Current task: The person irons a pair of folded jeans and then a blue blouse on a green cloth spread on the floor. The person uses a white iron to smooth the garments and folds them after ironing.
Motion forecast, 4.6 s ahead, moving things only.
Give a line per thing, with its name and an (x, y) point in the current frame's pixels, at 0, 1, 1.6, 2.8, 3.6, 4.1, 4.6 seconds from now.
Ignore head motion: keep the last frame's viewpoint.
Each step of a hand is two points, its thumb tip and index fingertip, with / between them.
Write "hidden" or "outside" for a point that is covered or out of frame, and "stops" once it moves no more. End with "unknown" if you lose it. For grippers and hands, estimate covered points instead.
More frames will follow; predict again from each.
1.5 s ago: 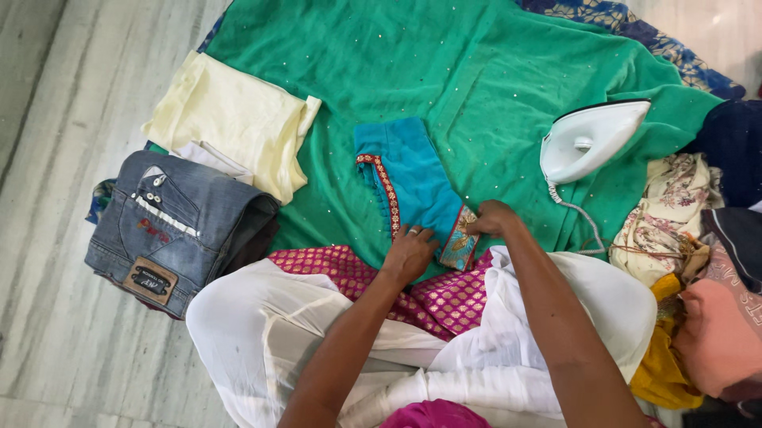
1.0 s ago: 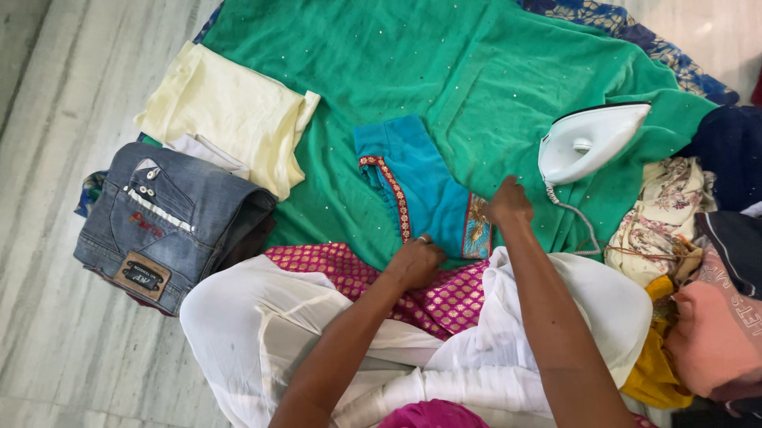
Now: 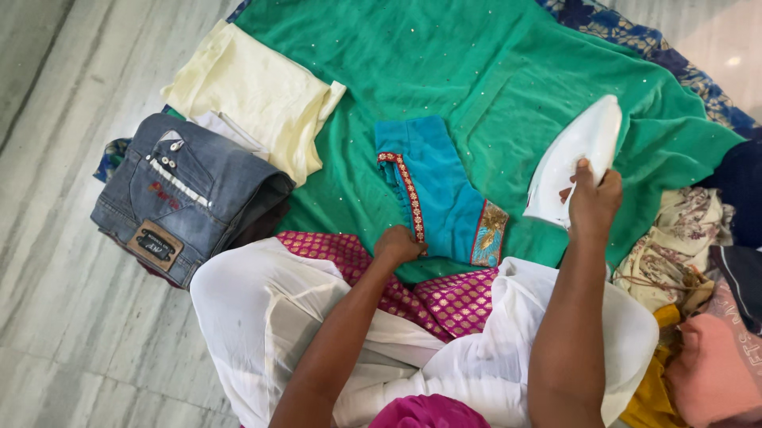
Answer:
white electric iron: (577, 164) (424, 193) (427, 212) (442, 215) (450, 223) (435, 166) (433, 185)
blue blouse with red and gold trim: (438, 193) (417, 192) (422, 185) (424, 184) (429, 184) (431, 193) (424, 191)
right hand: (582, 158)/(588, 169) (436, 197)/(441, 159) (436, 213)/(440, 173) (451, 215)/(459, 178) (460, 228)/(458, 192) (443, 167)/(445, 130) (438, 189)/(442, 147)

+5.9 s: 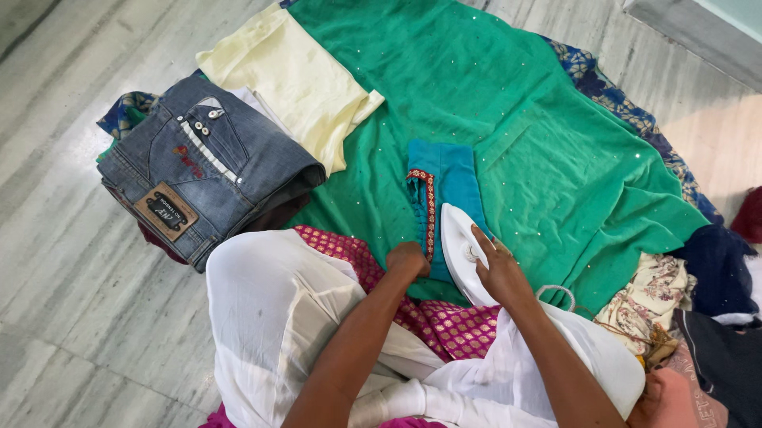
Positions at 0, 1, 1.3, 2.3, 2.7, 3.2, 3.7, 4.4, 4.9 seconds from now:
white electric iron: (468, 252) (479, 217) (478, 178) (491, 189) (492, 197) (537, 205) (516, 233) (534, 210) (546, 186)
blue blouse with red and gold trim: (449, 200) (448, 214) (451, 210) (454, 209) (453, 211) (462, 217) (458, 206) (438, 203) (425, 205)
left hand: (419, 270)/(415, 268) (425, 272)/(418, 271) (422, 269)/(418, 272) (424, 271)/(417, 274) (425, 271)/(416, 273) (419, 277)/(414, 272) (433, 246)/(425, 252) (417, 169)/(400, 149) (416, 183)/(403, 180)
right hand: (477, 260)/(474, 222) (489, 227)/(490, 188) (483, 194)/(485, 153) (495, 199)/(502, 161) (497, 207)/(504, 169) (515, 208)/(549, 180) (478, 227)/(499, 204) (461, 227)/(484, 199) (466, 216)/(496, 187)

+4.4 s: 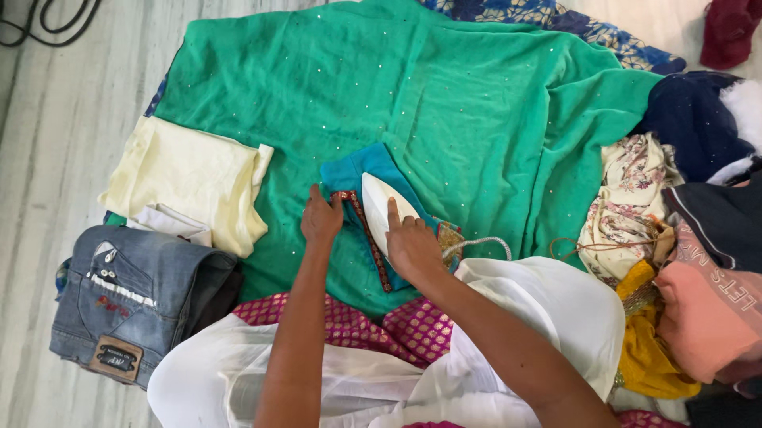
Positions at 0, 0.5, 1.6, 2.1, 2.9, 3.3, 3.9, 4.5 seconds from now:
white electric iron: (389, 215) (387, 189) (535, 120) (518, 131) (514, 130) stops
blue blouse with red and gold trim: (375, 214) (368, 220) (395, 225) (397, 225) (397, 224) (396, 219) (393, 206) (380, 206)
left hand: (339, 195)/(315, 186) (350, 204)/(340, 207) (350, 205)/(338, 207) (352, 205)/(340, 209) (352, 202)/(341, 208) (352, 202)/(330, 189) (406, 282)/(401, 254) (416, 270)/(371, 233)
right hand: (387, 236)/(394, 199) (386, 224)/(398, 182) (499, 161)/(513, 157) (481, 163)/(488, 165) (482, 168)/(506, 158) (442, 215)/(451, 204) (439, 230)/(466, 220) (422, 200)/(409, 194)

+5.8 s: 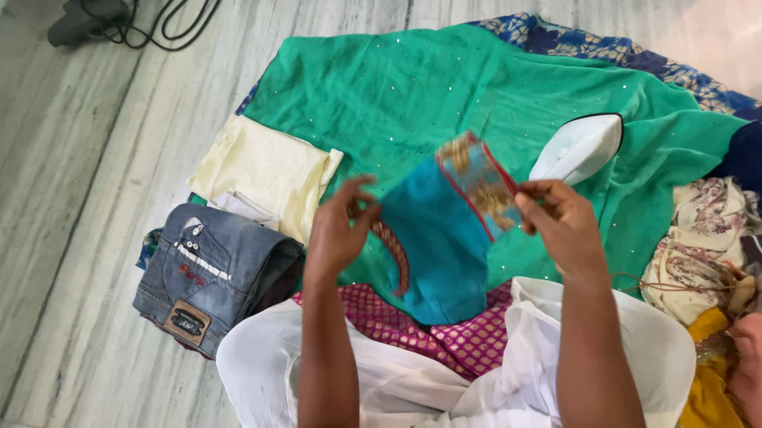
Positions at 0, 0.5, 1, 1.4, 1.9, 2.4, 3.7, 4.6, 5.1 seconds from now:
white electric iron: (576, 151) (576, 151) (576, 151) (576, 151) (568, 151) (460, 192) (388, 192) (399, 173) (423, 219)
blue blouse with red and gold trim: (441, 232) (424, 205) (427, 199) (421, 204) (424, 210) stops
left hand: (375, 212)/(371, 181) (402, 247)/(385, 244) (401, 247)/(393, 242) (387, 246)/(383, 228) (437, 270)/(391, 228) (418, 243)/(375, 224) (398, 261)/(379, 241) (397, 266)/(377, 245) (394, 259)/(375, 245)
right hand: (519, 199)/(518, 189) (452, 244)/(467, 253) (455, 245)/(467, 248) (486, 222)/(504, 214) (536, 173)/(558, 162) (483, 178)/(479, 181) (407, 185)/(412, 155) (411, 170)/(416, 139) (443, 221)/(438, 186)

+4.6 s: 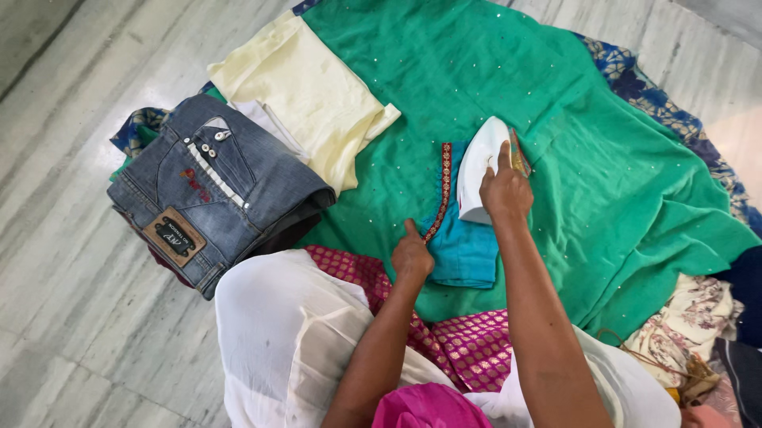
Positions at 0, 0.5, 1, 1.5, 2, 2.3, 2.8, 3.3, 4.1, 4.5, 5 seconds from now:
white electric iron: (485, 171) (495, 232) (505, 230) (505, 190) (508, 151) (531, 184) outside (671, 248) (643, 245) stops
blue blouse with red and gold trim: (467, 216) (467, 216) (466, 213) (470, 209) (477, 214) (474, 209) (482, 210) (482, 214) (477, 208) stops
left hand: (421, 256)/(410, 226) (421, 247)/(407, 225) (442, 257)/(417, 237) (440, 250)/(425, 228) (444, 246)/(427, 223) (442, 243)/(424, 220) (437, 238)/(424, 222) (438, 238)/(431, 223) (439, 232)/(427, 217) (434, 224)/(422, 222) (448, 231)/(425, 222)
right hand: (489, 171)/(509, 142) (503, 239)/(516, 203) (502, 235)/(522, 201) (501, 195)/(524, 162) (506, 159)/(532, 125) (532, 197)/(567, 161) (742, 290)/outside (616, 255)/(632, 254) (550, 262)/(549, 269) (525, 187)/(540, 184) (515, 176)/(542, 176)

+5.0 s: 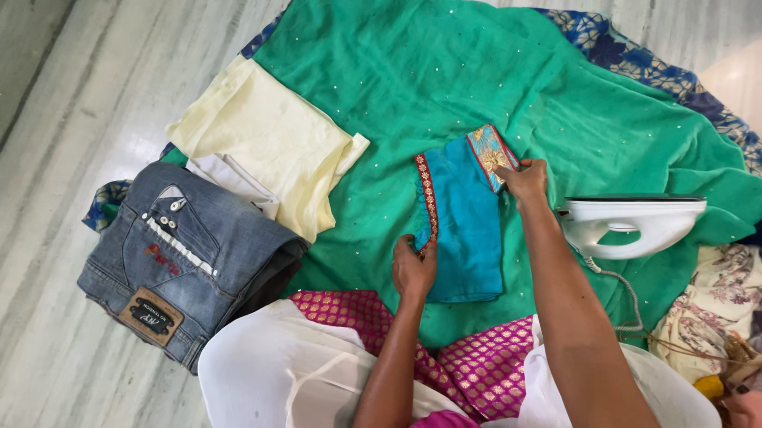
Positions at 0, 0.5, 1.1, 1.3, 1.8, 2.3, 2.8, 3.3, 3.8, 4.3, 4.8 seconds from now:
blue blouse with red and gold trim: (462, 214) (474, 215) (537, 304) (531, 260) (494, 217) (480, 216) (475, 217) (477, 218) (477, 218) (471, 214) (473, 206)
left hand: (433, 243)/(410, 237) (452, 249)/(411, 220) (477, 279)/(472, 256) (489, 240)/(472, 225) (432, 270)/(438, 260) (444, 269)/(428, 266) (433, 266)/(424, 263) (452, 266)/(448, 267) (451, 264)/(440, 265) (436, 261)/(419, 244) (453, 240)/(437, 235)
right hand: (495, 168)/(524, 162) (518, 197)/(528, 171) (629, 277)/(629, 239) (614, 229)/(625, 205) (558, 267)/(547, 256) (509, 300)/(505, 289) (499, 309)/(501, 295) (485, 310)/(495, 288) (490, 307)/(493, 292) (502, 285)/(503, 278) (526, 247)/(534, 231)

